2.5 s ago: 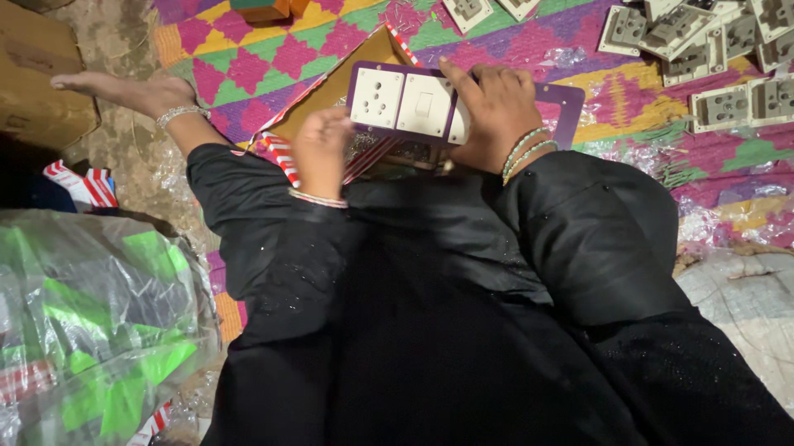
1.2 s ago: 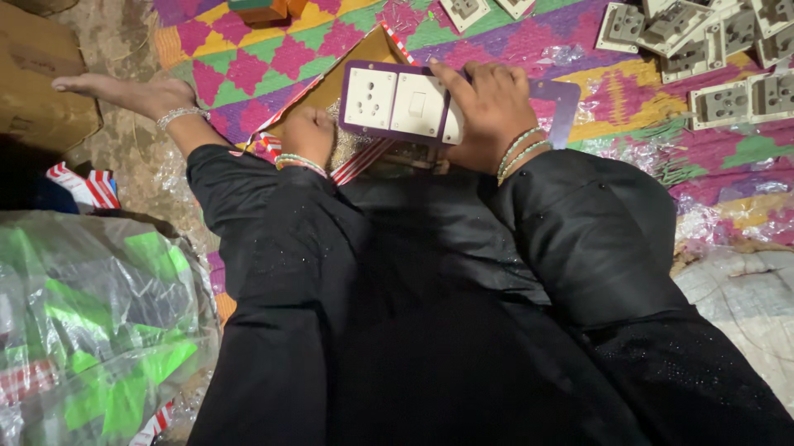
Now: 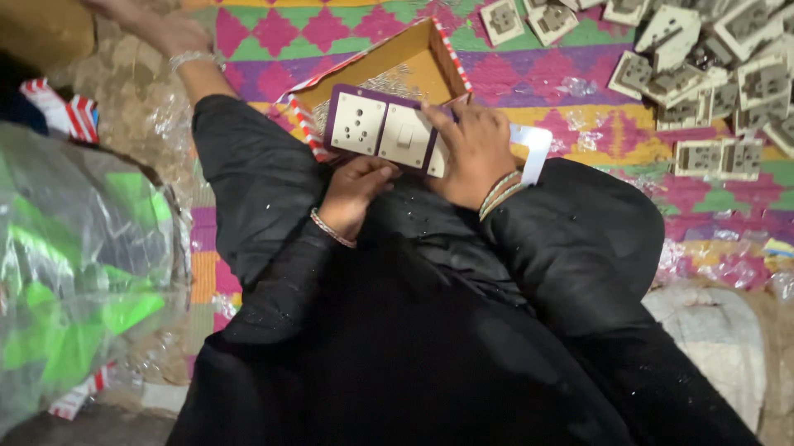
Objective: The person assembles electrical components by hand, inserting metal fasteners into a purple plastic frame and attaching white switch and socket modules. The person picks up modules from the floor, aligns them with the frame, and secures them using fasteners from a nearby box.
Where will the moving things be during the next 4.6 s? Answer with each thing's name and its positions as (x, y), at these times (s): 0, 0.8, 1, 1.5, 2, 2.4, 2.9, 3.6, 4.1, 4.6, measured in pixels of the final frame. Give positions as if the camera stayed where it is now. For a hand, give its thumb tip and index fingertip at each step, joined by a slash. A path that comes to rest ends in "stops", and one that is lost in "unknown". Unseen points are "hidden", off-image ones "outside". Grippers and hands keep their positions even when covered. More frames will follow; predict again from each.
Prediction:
purple frame with white socket and switches: (437, 144) (397, 190) (398, 192) (404, 211) (407, 216) (408, 216) (407, 219) (408, 222) (407, 226) (408, 217)
left hand: (386, 171)/(393, 169) (358, 202)/(363, 201) (362, 211)/(368, 212) (373, 210)/(372, 201) (392, 200)/(396, 195) (398, 205)/(404, 198) (402, 198)/(401, 178) (407, 198)/(404, 181) (401, 184)/(399, 174) (367, 90)/(363, 83)
right hand: (431, 176)/(428, 104) (426, 239)/(422, 163) (434, 234)/(423, 179) (438, 237)/(427, 195) (441, 245)/(426, 199) (440, 246)/(425, 200) (437, 246)/(422, 204) (437, 249)/(426, 203) (436, 251)/(423, 204) (445, 234)/(423, 199)

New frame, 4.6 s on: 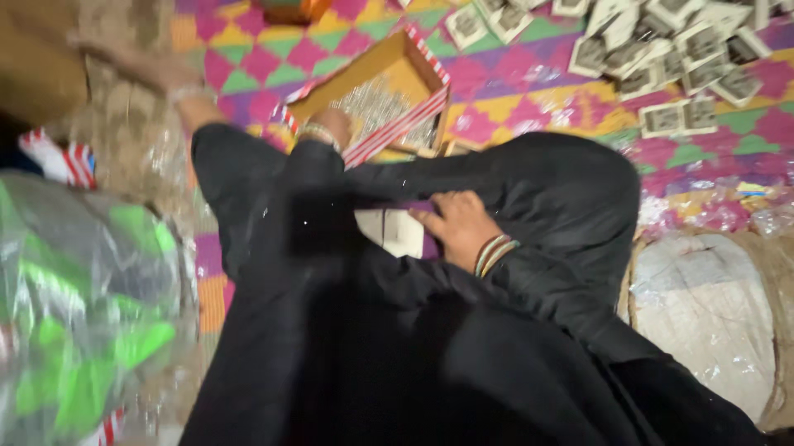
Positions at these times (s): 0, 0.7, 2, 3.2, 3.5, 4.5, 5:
left hand: (350, 125)/(346, 120) (322, 85)/(313, 84) (407, 208)/(405, 204) (413, 241)/(413, 231) (410, 239)/(409, 227) (407, 242)/(407, 225) (422, 261)/(411, 222)
right hand: (438, 243)/(415, 212) (431, 246)/(412, 214) (426, 270)/(418, 195) (423, 270)/(412, 200) stops

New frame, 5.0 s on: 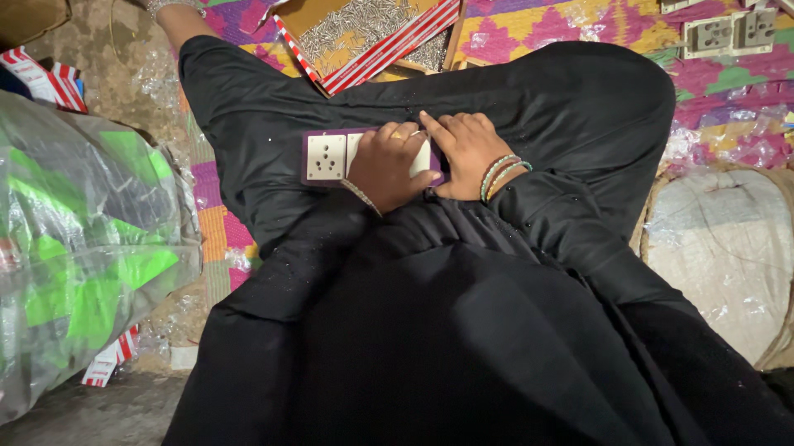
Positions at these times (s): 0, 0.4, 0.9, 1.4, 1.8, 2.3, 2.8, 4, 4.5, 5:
left hand: (434, 179)/(422, 135) (348, 54)/(341, 49) outside outside (328, 50)/(332, 44) (390, 163)/(391, 156) (393, 174)/(395, 176) (399, 176)/(395, 174) (396, 182)/(390, 177) (362, 54)/(362, 39)
right hand: (437, 188)/(424, 114) (434, 192)/(422, 121) (434, 181)/(422, 123) (433, 179)/(419, 126) (432, 190)/(419, 129) (444, 192)/(425, 133) (441, 194)/(425, 134) (444, 197)/(427, 140) (443, 195)/(425, 139) (438, 195)/(423, 136)

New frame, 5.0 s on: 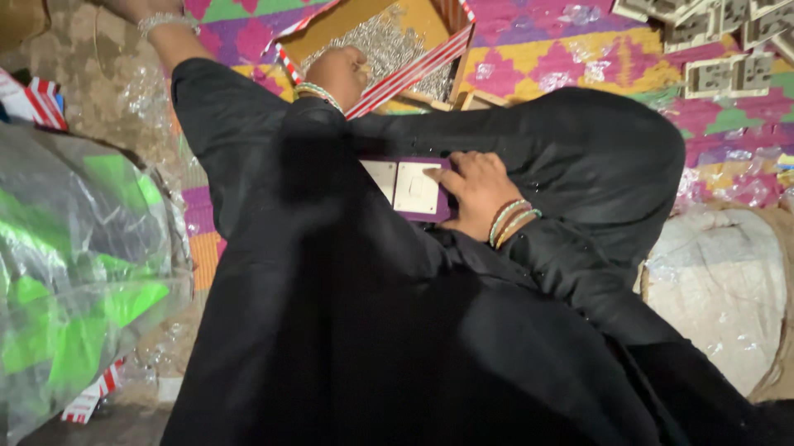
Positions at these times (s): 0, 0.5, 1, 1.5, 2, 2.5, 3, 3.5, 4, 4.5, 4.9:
purple frame with white socket and switches: (416, 188) (418, 186) (418, 183) (411, 188) (411, 190) (414, 188) (411, 185) (405, 149) (400, 159) (391, 166) (402, 168)
left hand: (364, 76)/(364, 60) (372, 81)/(376, 75) (349, 70)/(349, 69) (391, 156)/(384, 155) (418, 191)/(420, 184) (429, 204)/(424, 199) (424, 225)/(416, 217) (406, 192)/(410, 190) (408, 193)/(414, 179) (411, 200)/(418, 186) (423, 204)/(427, 194)
right hand: (443, 227)/(428, 169) (446, 221)/(429, 169) (446, 222)/(431, 167) (444, 227)/(427, 172) (444, 227)/(428, 173) (447, 223)/(429, 171) (444, 221)/(427, 165) (429, 200)/(442, 145) (418, 211)/(425, 153) (399, 216)/(369, 164) (401, 216)/(355, 170)

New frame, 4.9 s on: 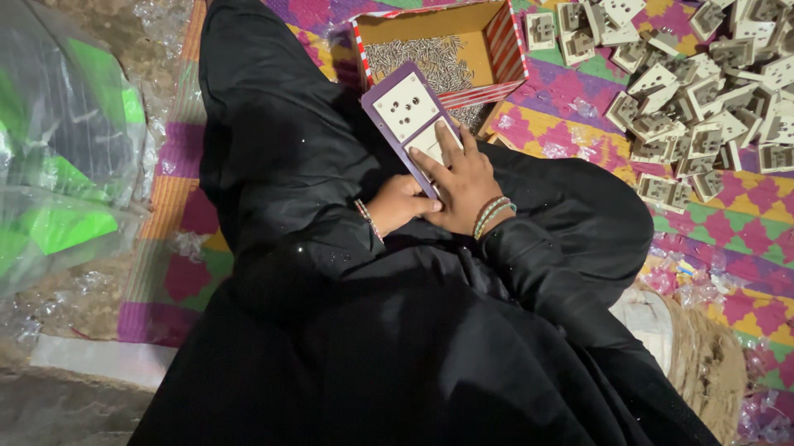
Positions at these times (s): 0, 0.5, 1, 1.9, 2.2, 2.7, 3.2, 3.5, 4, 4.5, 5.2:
purple frame with white socket and switches: (440, 167) (444, 165) (490, 155) (510, 152) (517, 154) (517, 152) (511, 148) (514, 144) (513, 143) (524, 144) (572, 110)
red-and-white striped cardboard box of screws: (438, 57) (438, 57) (433, 69) (346, 32) (342, 26) (335, 19) stops
wooden two-compartment tray of fasteners: (471, 116) (471, 116) (471, 116) (471, 116) (471, 116) (469, 75) (482, 72) (477, 75) (423, 90) (419, 52) (255, 129)
left hand: (437, 206)/(442, 199) (437, 196)/(442, 192) (387, 137)/(391, 105) (349, 82)/(342, 89) (363, 84)/(342, 79) outside outside outside (439, 106)/(425, 99) (412, 75)/(409, 62) (257, 164)/(241, 170)
right hand: (427, 211)/(413, 151) (433, 203)/(420, 142) (473, 184)/(491, 120) (503, 180)/(522, 118) (512, 173)/(528, 120) (509, 169)/(525, 117) (503, 166)/(521, 113) (506, 161)/(521, 111) (505, 163)/(524, 112) (514, 162)/(537, 111) (596, 106)/(570, 101)

